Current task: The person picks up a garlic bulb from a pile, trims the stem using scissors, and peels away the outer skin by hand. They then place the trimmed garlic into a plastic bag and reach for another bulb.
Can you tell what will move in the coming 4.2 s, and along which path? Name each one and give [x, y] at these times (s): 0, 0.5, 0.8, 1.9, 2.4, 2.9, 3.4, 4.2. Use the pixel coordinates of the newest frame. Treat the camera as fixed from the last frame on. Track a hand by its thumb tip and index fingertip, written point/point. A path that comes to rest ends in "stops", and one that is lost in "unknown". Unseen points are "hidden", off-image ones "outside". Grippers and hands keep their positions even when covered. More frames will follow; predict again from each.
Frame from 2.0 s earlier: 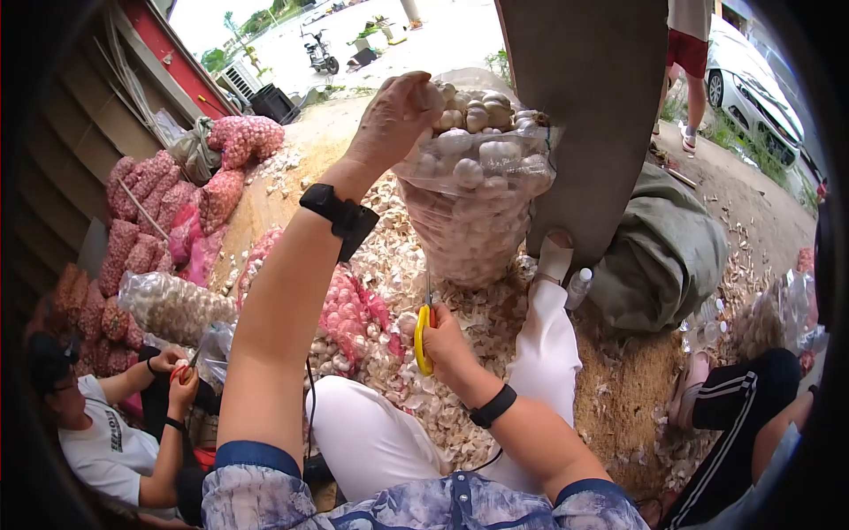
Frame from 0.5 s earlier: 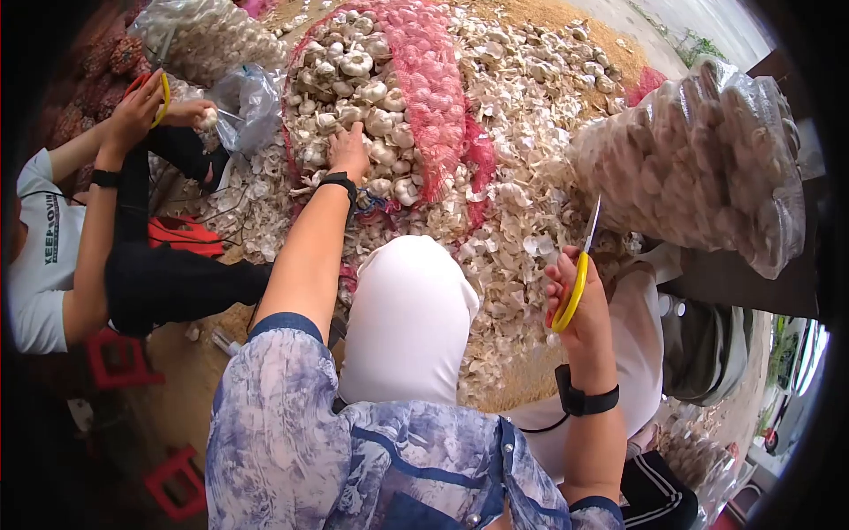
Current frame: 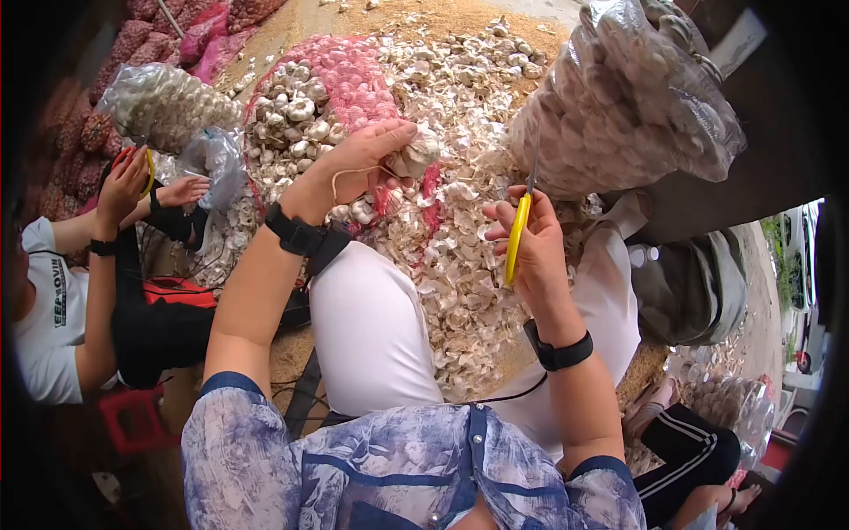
yellow and red handled scissors: [524, 215] [582, 215] [563, 207] [571, 212] [546, 210] [552, 215] [586, 218] [544, 217]
garlic bulb with papery skin: [415, 152] [547, 215] [537, 208] [538, 200] [527, 193] [528, 206] [546, 202] [514, 208]
left hand: [413, 125]/[424, 142] [547, 202]/[546, 189] [527, 194]/[529, 182] [526, 191]/[525, 151] [524, 200]/[518, 174] [509, 189]/[507, 181] [498, 196]/[498, 188] [511, 199]/[524, 190]
right hand: [503, 203]/[511, 194] [570, 199]/[563, 192] [541, 207]/[552, 188] [549, 213]/[552, 191] [518, 218]/[540, 184] [524, 227]/[539, 195] [568, 213]/[563, 187] [522, 221]/[529, 194]

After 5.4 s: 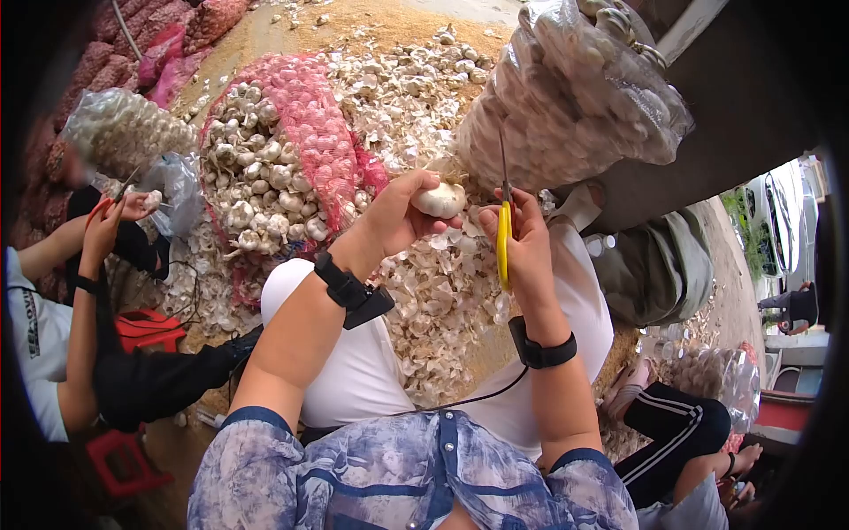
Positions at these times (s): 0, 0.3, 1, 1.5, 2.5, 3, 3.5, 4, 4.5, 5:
yellow and red handled scissors: [505, 212] [474, 242] [469, 241] [466, 239] [521, 212] [506, 215] [506, 214] [505, 210] [501, 216] [498, 216]
garlic bulb with papery skin: [439, 199] [415, 193] [420, 200] [422, 202] [476, 205] [463, 216] [463, 214] [468, 214] [472, 234] [473, 237]
left hand: [431, 177]/[453, 186] [397, 153]/[423, 171] [401, 146]/[430, 181] [403, 148]/[432, 183] [467, 213]/[467, 179] [453, 218]/[453, 195] [458, 214]/[452, 196] [456, 212]/[460, 193] [461, 224]/[462, 218] [465, 226]/[459, 229]
right hand: [480, 215]/[497, 195] [448, 256]/[476, 221] [449, 254]/[477, 223] [447, 253]/[471, 224] [502, 197]/[506, 202] [478, 209]/[494, 206] [483, 204]/[487, 205] [497, 198]/[481, 198] [486, 206]/[481, 211] [480, 210]/[477, 214]

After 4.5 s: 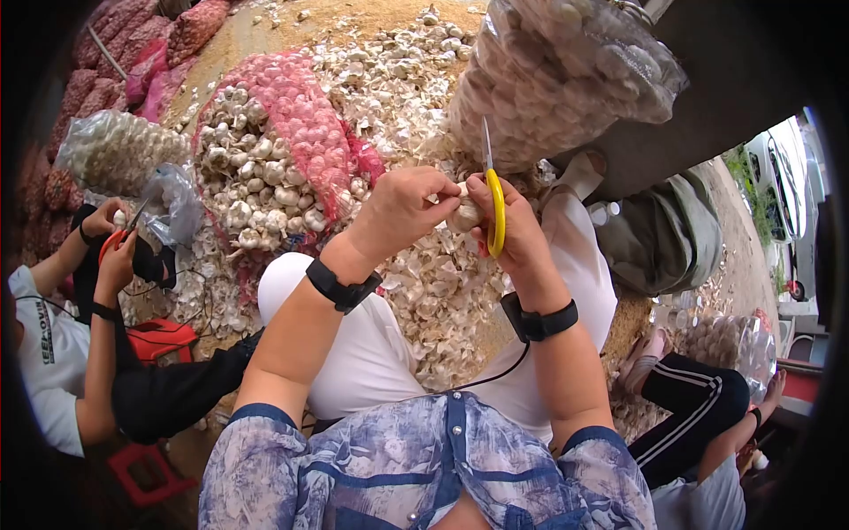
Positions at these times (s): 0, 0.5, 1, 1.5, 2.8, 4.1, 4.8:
yellow and red handled scissors: [492, 187] [490, 187] [488, 184] [508, 174] [489, 179] [490, 175] [482, 181]
garlic bulb with papery skin: [463, 208] [464, 211] [459, 204] [472, 185] [465, 188] [465, 179] [461, 191]
left hand: [451, 198]/[451, 192] [455, 200]/[448, 203] [427, 167]/[431, 172] [395, 147]/[404, 142] [441, 185]/[440, 187] [458, 189]/[444, 182] [444, 194]/[436, 187]
right hand: [475, 178]/[472, 184] [469, 182]/[468, 187] [467, 208]/[463, 179] [493, 191]/[486, 161] [463, 200]/[471, 170] [461, 196]/[477, 159] [460, 205]/[468, 169]

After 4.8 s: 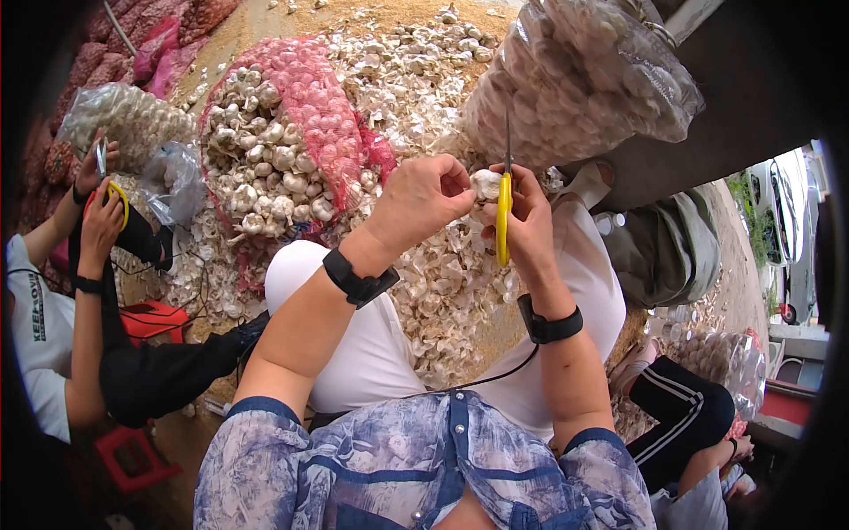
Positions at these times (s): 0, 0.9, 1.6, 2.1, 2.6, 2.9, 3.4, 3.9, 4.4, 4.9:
yellow and red handled scissors: [507, 183] [514, 193] [516, 184] [509, 183] [502, 183] [505, 185] [526, 177] [512, 180] [516, 189] [509, 181]
left hand: [468, 192]/[460, 185] [465, 165]/[463, 158] [474, 177]/[466, 162] [463, 180]/[456, 168] [458, 180]/[452, 172] [447, 178]/[451, 173] [462, 170]/[463, 158] [471, 192]/[466, 175] [464, 190]/[464, 183] [469, 193]/[473, 188]
right hand: [483, 205]/[493, 170] [505, 192]/[494, 197] [492, 185]/[495, 174] [483, 195]/[500, 169] [480, 198]/[500, 168] [484, 198]/[499, 167] [507, 192]/[502, 160] [499, 194]/[506, 164] stops

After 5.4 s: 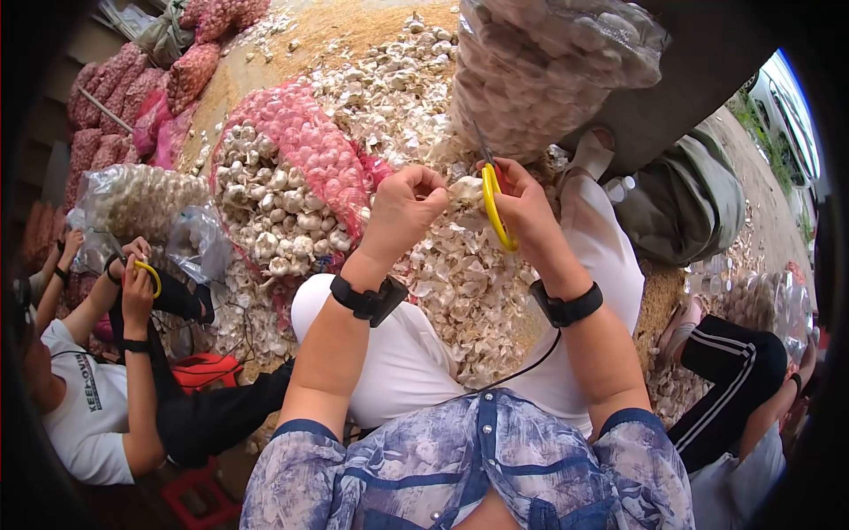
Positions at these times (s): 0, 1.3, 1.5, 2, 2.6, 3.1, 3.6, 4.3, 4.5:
garlic bulb with papery skin: [468, 196] [462, 181] [459, 180] [465, 189] [466, 191] [460, 194] [465, 192] [468, 203] [466, 202]
left hand: [438, 193]/[439, 190] [444, 184]/[440, 173] [445, 188]/[443, 181] [454, 194]/[460, 184] [457, 198]/[457, 188] [451, 187]/[450, 174] [451, 194]/[447, 173] [445, 199]/[444, 193] [443, 196]/[445, 195]

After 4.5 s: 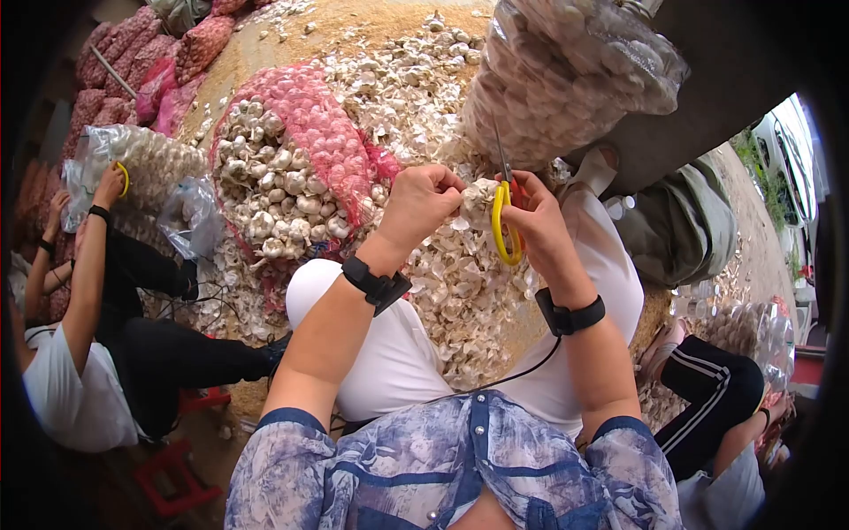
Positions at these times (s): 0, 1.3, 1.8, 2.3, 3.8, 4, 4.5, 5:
yellow and red handled scissors: [505, 189] [509, 188] [506, 188] [503, 191] [517, 184] [516, 185] [523, 180] [513, 180]
left hand: [459, 193]/[460, 192] [475, 196]/[478, 180] [464, 193]/[466, 186] [463, 191]/[461, 188] [452, 173]/[454, 169] [468, 187]/[467, 176] [460, 185]/[460, 175] [476, 193]/[477, 167]
right hand: [497, 208]/[497, 177] [497, 207]/[506, 174] [492, 208]/[503, 174] [488, 209]/[498, 176] [506, 204]/[509, 168] [507, 205]/[511, 167] [514, 198]/[512, 164] [501, 194]/[506, 166]

